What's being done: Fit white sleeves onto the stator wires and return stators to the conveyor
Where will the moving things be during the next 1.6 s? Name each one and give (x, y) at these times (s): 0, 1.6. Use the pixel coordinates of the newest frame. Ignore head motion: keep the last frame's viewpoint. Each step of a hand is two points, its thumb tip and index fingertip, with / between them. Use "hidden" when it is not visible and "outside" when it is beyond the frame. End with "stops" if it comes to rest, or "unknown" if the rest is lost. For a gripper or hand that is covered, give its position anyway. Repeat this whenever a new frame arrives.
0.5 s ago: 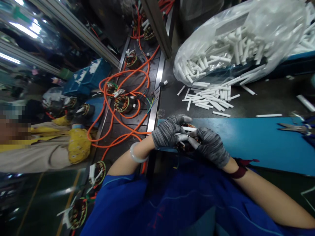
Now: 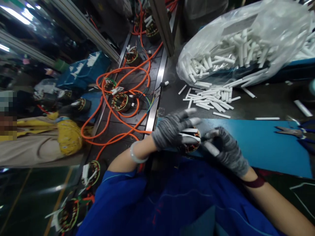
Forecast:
copper-wound stator with orange cable: (190, 140) (184, 125)
thin white sleeve: (267, 119) (236, 124)
left hand: (193, 138)/(198, 122) (189, 138)/(193, 129)
right hand: (202, 145)/(201, 142) (237, 126)/(233, 125)

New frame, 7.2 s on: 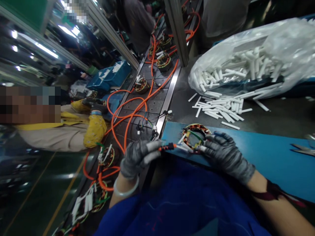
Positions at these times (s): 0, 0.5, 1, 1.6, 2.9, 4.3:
copper-wound stator with orange cable: (196, 138) (204, 137) (203, 137) (202, 138) (205, 137) (198, 131)
right hand: (206, 148)/(196, 145) (227, 146)/(222, 136) (217, 141)/(207, 132) (208, 137)/(202, 132) (210, 142)/(203, 136) (197, 154)/(205, 146)

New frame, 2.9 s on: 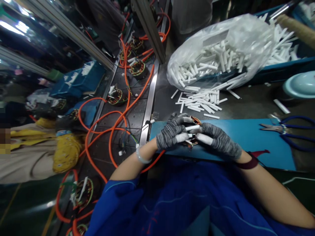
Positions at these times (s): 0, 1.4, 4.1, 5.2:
copper-wound stator with orange cable: (191, 132) (184, 127) stops
left hand: (188, 136)/(194, 132) (183, 140)/(181, 120) (189, 141)/(188, 125) (188, 140)/(186, 126)
right hand: (196, 136)/(188, 131) (186, 149)/(192, 140) unknown

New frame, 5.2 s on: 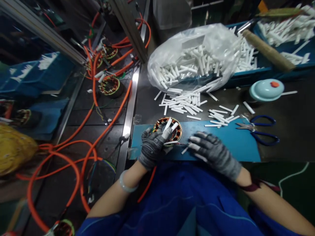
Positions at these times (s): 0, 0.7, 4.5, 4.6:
copper-wound stator with orange cable: (167, 131) (166, 134) (40, 175) (40, 175)
copper-wound stator with orange cable: (111, 86) (111, 86) (140, 133) (140, 134)
thin white sleeve: (186, 150) (191, 144) hidden hidden
right hand: (197, 149)/(189, 146) (194, 145)/(188, 141) (182, 150)/(179, 146) (182, 149)/(178, 145)

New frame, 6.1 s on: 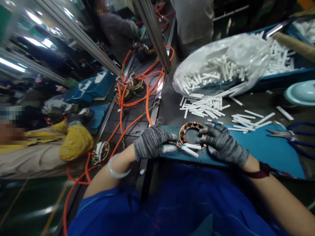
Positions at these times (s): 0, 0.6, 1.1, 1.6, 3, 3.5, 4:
copper-wound stator with orange cable: (192, 136) (195, 136) (194, 136) (195, 137) (197, 139) (198, 138) (189, 133)
left hand: (174, 144)/(178, 136) (199, 143)/(200, 140) (192, 141)/(190, 139) (201, 146)/(197, 137) (196, 144)/(202, 138) (187, 140)/(197, 131) (185, 148)/(186, 133)
right hand: (208, 143)/(197, 140) (203, 147)/(199, 139) (196, 140)/(195, 140) (207, 144)/(206, 132) (198, 144)/(197, 142) (204, 157)/(198, 156) (228, 131)/(226, 127)

